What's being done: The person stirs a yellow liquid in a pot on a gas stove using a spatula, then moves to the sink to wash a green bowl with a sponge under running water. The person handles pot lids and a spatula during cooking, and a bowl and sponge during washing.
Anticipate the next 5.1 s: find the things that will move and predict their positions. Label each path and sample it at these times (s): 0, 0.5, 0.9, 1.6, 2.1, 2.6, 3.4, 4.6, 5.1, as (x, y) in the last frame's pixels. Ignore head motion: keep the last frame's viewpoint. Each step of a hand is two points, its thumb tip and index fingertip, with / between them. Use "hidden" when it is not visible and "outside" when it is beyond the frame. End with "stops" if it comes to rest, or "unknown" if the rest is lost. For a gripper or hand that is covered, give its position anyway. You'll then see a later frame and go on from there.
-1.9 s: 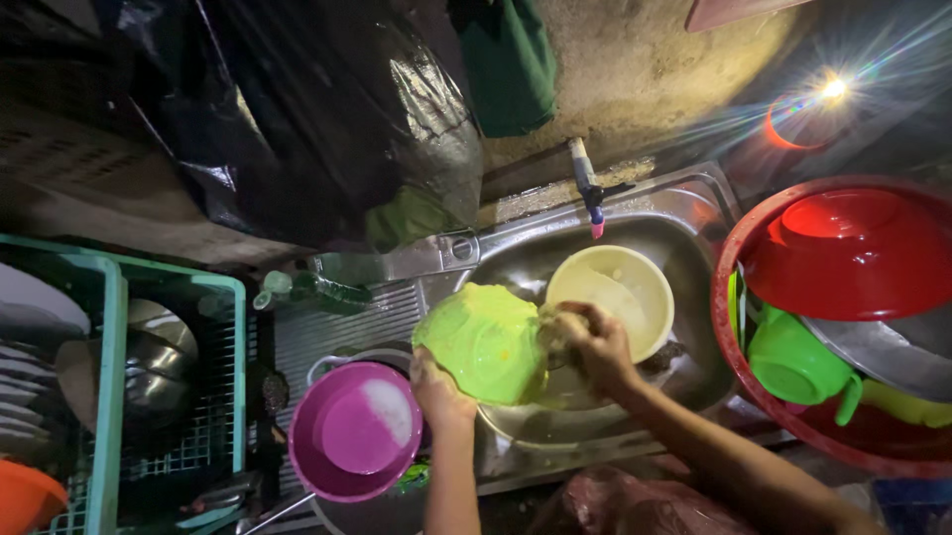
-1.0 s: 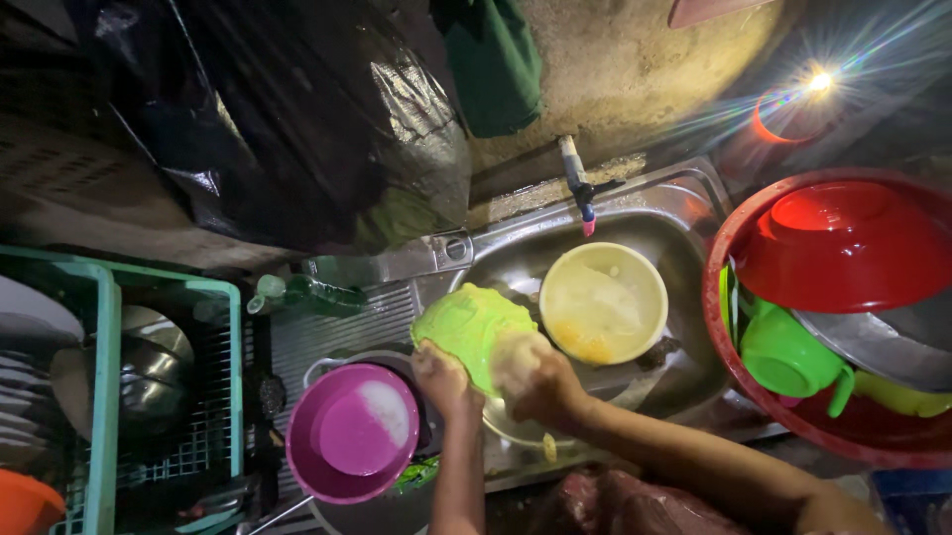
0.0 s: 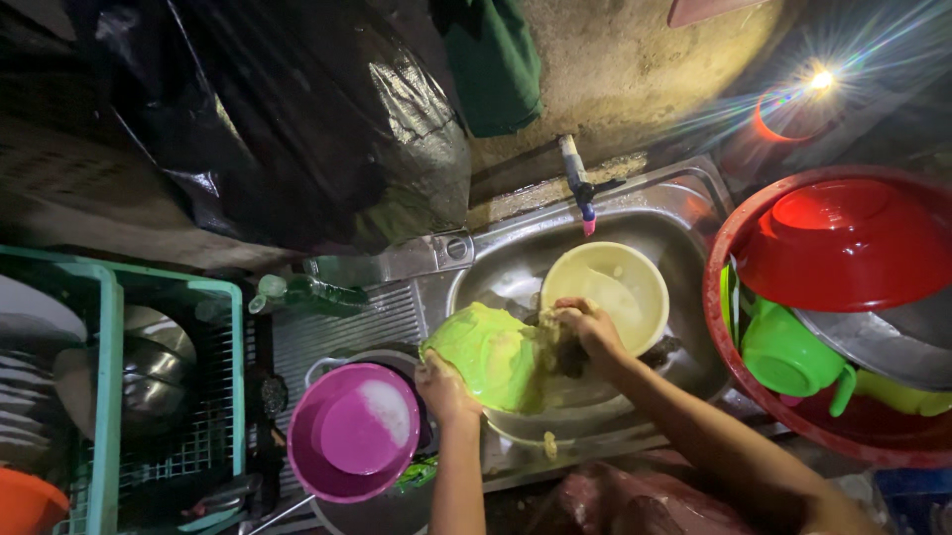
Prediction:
lime green plastic bowl: (485, 355) (478, 359) (502, 375) (563, 313) (515, 339) (498, 320) (481, 315) (485, 331) (493, 329)
soapy brownish sponge: (561, 339) (513, 331) (519, 318) (437, 321) (402, 396) stops
left hand: (428, 348)/(443, 343) (444, 346)/(452, 341) (461, 350)/(467, 344) (533, 335)/(531, 327) (497, 337)/(498, 325) (475, 303)/(480, 301) (452, 302)/(454, 296) (488, 352)/(481, 334) (482, 333)/(484, 323)
right hand: (562, 314)/(558, 307) (507, 339)/(498, 330) (514, 322)/(504, 314) (428, 308)/(418, 303) (553, 267)/(547, 262) (512, 295)/(495, 306) (525, 260)/(518, 259) (565, 268)/(561, 270) (529, 293)/(519, 290)

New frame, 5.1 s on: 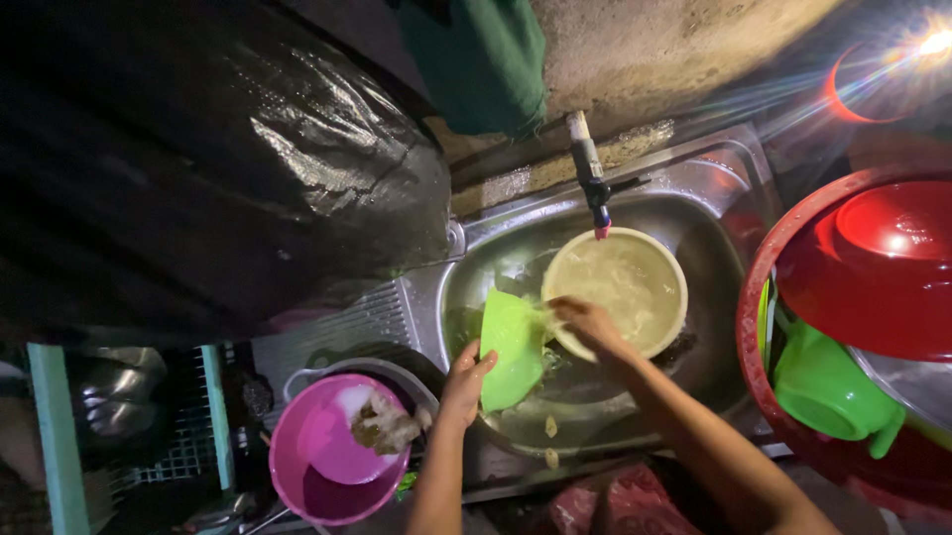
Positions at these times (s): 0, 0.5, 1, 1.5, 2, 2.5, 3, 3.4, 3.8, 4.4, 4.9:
lime green plastic bowl: (510, 349) (503, 352) (499, 333) (499, 325) (499, 329) (502, 299) (498, 305) (497, 318) (500, 329) (496, 332) (513, 342)
left hand: (497, 352)/(502, 340) (485, 363)/(488, 333) (497, 345)/(462, 313) (466, 349)/(451, 323) (455, 332)/(453, 322) (462, 329)/(448, 290) (460, 336)/(445, 299) (457, 335)/(446, 305) (460, 326)/(459, 308) (451, 334)/(447, 324) (436, 324)/(455, 323)
right hand: (557, 316)/(548, 307) (532, 339)/(519, 334) (515, 379)/(505, 373) (606, 296)/(606, 294) (534, 313)/(525, 296) (522, 342)/(506, 342) (552, 312)/(537, 312) (616, 281)/(612, 279) (515, 319)/(499, 310) (485, 393)/(482, 353) (585, 311)/(564, 314)

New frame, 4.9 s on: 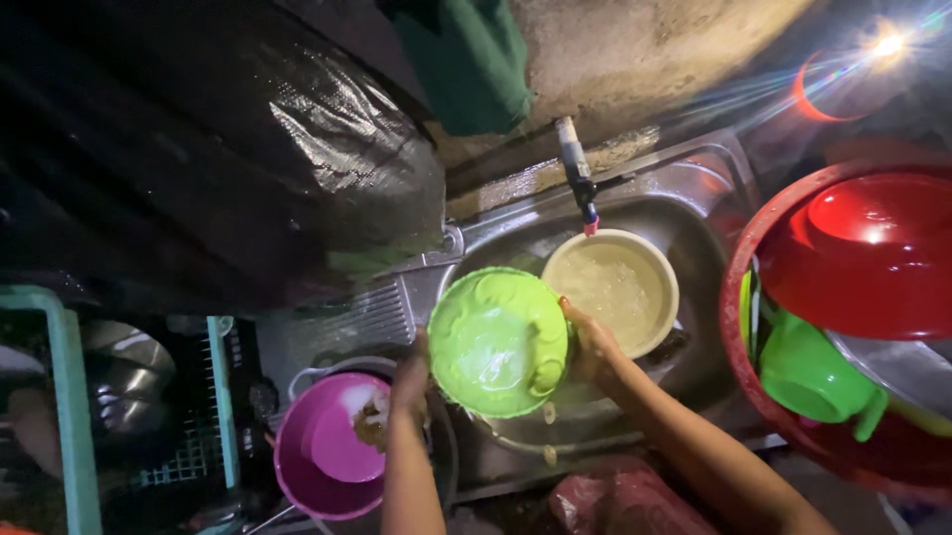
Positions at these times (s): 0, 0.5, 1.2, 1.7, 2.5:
lime green plastic bowl: (497, 340) (524, 336) (566, 361) (571, 354) (517, 346)
soapy brownish sponge: (373, 421) (373, 421) (373, 421) (417, 367) (551, 356)
left hand: (419, 329)/(440, 327) (463, 339)/(468, 329) (560, 354)/(554, 336) (554, 356)/(547, 337) (519, 366)/(515, 340)
right hand: (564, 303)/(545, 308) (565, 339)/(550, 344) (559, 320)/(558, 308) (460, 371)/(463, 348) (579, 296)/(557, 300)

